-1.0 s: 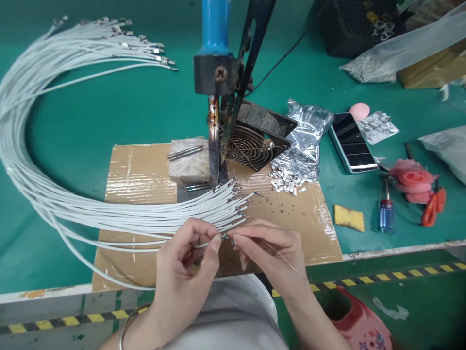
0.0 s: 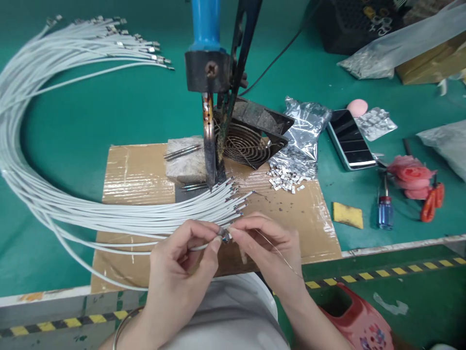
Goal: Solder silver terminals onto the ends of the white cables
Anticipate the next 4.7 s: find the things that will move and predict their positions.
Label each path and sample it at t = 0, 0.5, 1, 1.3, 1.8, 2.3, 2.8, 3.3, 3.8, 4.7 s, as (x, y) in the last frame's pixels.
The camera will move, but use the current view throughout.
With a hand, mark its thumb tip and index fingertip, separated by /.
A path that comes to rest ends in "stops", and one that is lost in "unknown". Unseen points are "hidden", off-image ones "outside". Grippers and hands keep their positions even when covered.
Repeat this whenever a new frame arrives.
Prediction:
white cable: (200, 247) (200, 246) (201, 244) (201, 242) (195, 223) (192, 213) (190, 210) (189, 206) (188, 202) (187, 202)
small silver terminal: (226, 236) (226, 236) (227, 235) (227, 231) (221, 212) (217, 202) (215, 198) (214, 193) stops
thin solder wire: (277, 251) (275, 250) (275, 250) (270, 247) (246, 218) (241, 211) (254, 242) (256, 232) stops
left hand: (213, 239)/(218, 249) (215, 243)/(219, 250) (220, 239)/(223, 249) (220, 236)/(222, 243) (210, 216)/(210, 224) (209, 206)/(209, 212) (207, 203)/(207, 209) (207, 198)/(208, 205) (205, 193)/(206, 198) (205, 194)/(205, 199)
right hand: (226, 234)/(228, 235) (226, 233)/(226, 238) (226, 233)/(227, 235) (234, 227)/(227, 227) (252, 222)/(247, 224) (248, 207)/(243, 215) (229, 210)/(229, 216) (229, 210)/(236, 218) stops

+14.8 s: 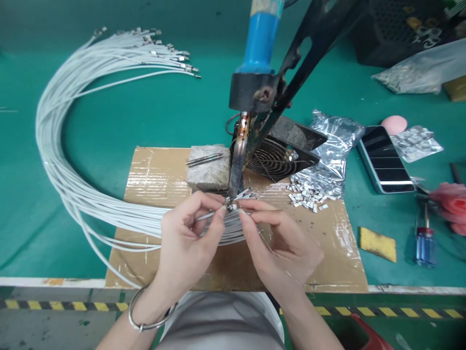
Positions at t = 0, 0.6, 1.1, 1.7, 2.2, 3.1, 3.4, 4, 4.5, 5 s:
white cable: (206, 216) (213, 223) (213, 223) (226, 280) (231, 277) stops
white cable: hidden hidden hidden (230, 241) (198, 244) (221, 245) (221, 244) (219, 248) (219, 248) (219, 255)
small silver terminal: (233, 206) (234, 207) (233, 206) (252, 279) (256, 274) stops
small silver terminal: hidden hidden hidden hidden (290, 199) (296, 211) (294, 210) (271, 237) (247, 252) (253, 262)
thin solder wire: (277, 259) (276, 257) (275, 256) (333, 244) (334, 248) (342, 255) (339, 254) (314, 260) (294, 263) (301, 269)
left hand: (226, 211)/(227, 219) (219, 218)/(228, 222) (220, 217)/(227, 222) (214, 282)/(232, 283) (181, 249)/(186, 248) (248, 244)/(241, 256) (246, 241)/(247, 242) (253, 241)/(235, 256) (249, 246)/(232, 260) (243, 248)/(233, 266)
right hand: (241, 218)/(240, 224) (241, 217)/(242, 223) (241, 218)/(242, 225) (389, 214)/(321, 211) (293, 204)/(291, 209) (301, 208)/(302, 215) (296, 210)/(298, 219) (268, 235)/(268, 236) (240, 245)/(241, 246) (247, 255)/(244, 259)

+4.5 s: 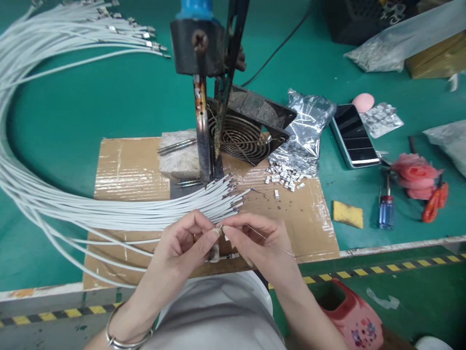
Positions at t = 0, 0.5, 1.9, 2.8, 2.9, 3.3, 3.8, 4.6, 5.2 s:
white cable: (198, 235) (199, 242) (202, 243) (198, 239) (198, 239) (197, 241) (199, 246) (196, 243) (195, 241)
small silver terminal: (226, 235) (231, 244) (232, 233) (238, 229) (232, 232) (230, 230) (228, 237) (230, 239) (232, 241)
thin solder wire: (269, 240) (276, 244) (280, 255) (276, 247) (272, 254) (277, 253) (297, 259) (295, 244) (275, 251)
left hand: (225, 229)/(212, 245) (222, 233)/(214, 251) (220, 231)/(222, 236) (225, 228)/(217, 237) (223, 228)/(216, 237) (220, 230)/(217, 240) (224, 238)/(218, 247) (222, 234)/(215, 245) (220, 231)/(214, 244)
right hand: (219, 230)/(219, 231) (223, 238)/(223, 243) (229, 231)/(219, 232) (234, 223)/(226, 218) (231, 229)/(218, 222) (230, 226)/(216, 223) (234, 234)/(221, 242) (250, 219)/(237, 224) (229, 234)/(221, 234)

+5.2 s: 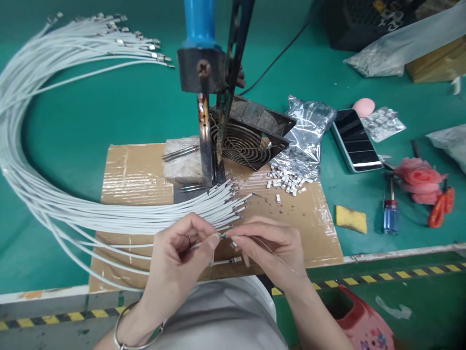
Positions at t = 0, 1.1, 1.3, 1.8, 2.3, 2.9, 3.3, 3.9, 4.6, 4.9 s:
white cable: (198, 245) (197, 247) (196, 248) (196, 248) (200, 247) (196, 242) (195, 244) (194, 242) (190, 224) (185, 216)
small silver terminal: (234, 245) hidden hidden (242, 231) (227, 244) (232, 227) (223, 230) (222, 231) (218, 210) (213, 202)
thin solder wire: (277, 256) (269, 260) (277, 270) (295, 269) (283, 260) (278, 250) (276, 251) (272, 253) (258, 220) (264, 240)
left hand: (223, 235)/(216, 248) (228, 239)/(213, 253) (229, 240)/(213, 254) (227, 239)/(213, 255) (219, 238)/(213, 248) (212, 228)/(210, 240) (212, 233)/(214, 243) (211, 230)/(215, 241) (207, 214)/(207, 221) (204, 206)/(203, 212)
right hand: (231, 238)/(223, 239) (224, 239)/(213, 237) (230, 242)/(213, 241) (245, 232)/(229, 232) (227, 237)/(222, 238) (233, 221)/(229, 227) (224, 228)/(225, 227) (224, 228)/(218, 227) (253, 216)/(253, 235) (241, 213)/(240, 223)

